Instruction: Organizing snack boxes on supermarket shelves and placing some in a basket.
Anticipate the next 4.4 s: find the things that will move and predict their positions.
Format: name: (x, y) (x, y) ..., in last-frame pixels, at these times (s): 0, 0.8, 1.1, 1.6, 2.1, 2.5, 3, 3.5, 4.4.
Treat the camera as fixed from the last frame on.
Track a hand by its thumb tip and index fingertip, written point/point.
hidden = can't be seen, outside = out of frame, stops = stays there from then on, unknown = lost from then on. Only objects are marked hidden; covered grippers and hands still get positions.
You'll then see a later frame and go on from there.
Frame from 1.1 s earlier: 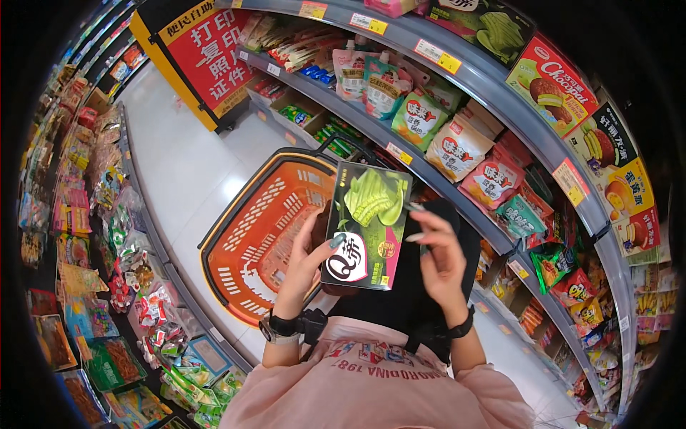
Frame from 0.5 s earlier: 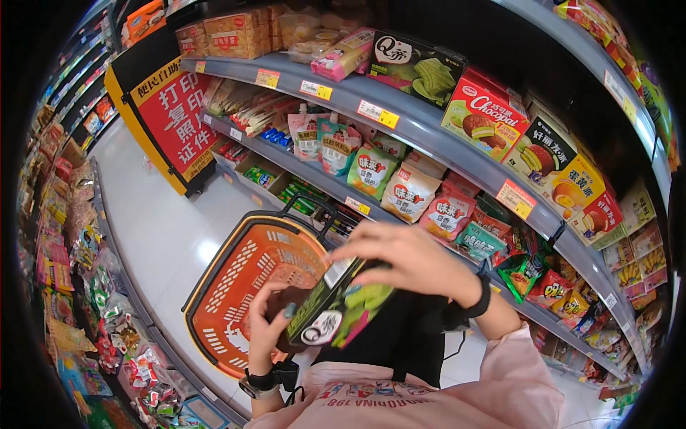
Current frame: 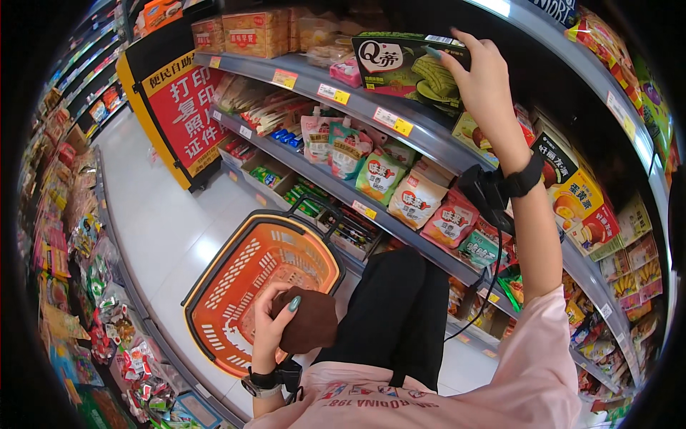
green and black Q cake box: (411, 71) (417, 83) (417, 84) (414, 83) (420, 83) (420, 83) (420, 83) (420, 83) (413, 84)
brown cloth: (307, 321) (305, 322) (302, 323) (303, 323) (271, 309) (272, 325) (306, 328) stops
left hand: (297, 304)/(294, 291) (296, 304)/(294, 294) (293, 304)/(292, 294) (293, 303)/(292, 294) (244, 287)/(245, 282) (255, 300)/(254, 295) (313, 331)/(299, 305) stops
right hand: (446, 53)/(459, 32) (441, 87)/(443, 44) (427, 89)/(442, 41) (428, 87)/(432, 53) (439, 101)/(442, 32) (451, 228)/(444, 202) (467, 79)/(476, 39) (441, 67)/(452, 66) (439, 92)/(441, 60)

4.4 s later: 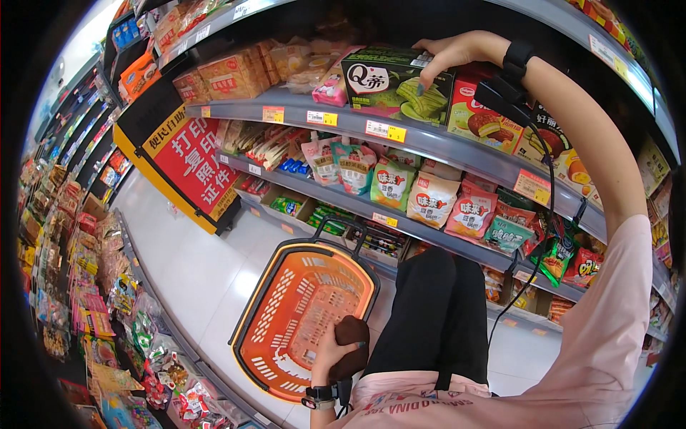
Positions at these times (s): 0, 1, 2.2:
green and black Q cake box: (398, 86) (396, 87) (433, 80)
left hand: (358, 346)/(342, 325) (356, 345)/(339, 323) (336, 359)/(327, 348)
right hand: (424, 87)/(419, 52) (404, 61)/(410, 36) (376, 254)/(360, 247)

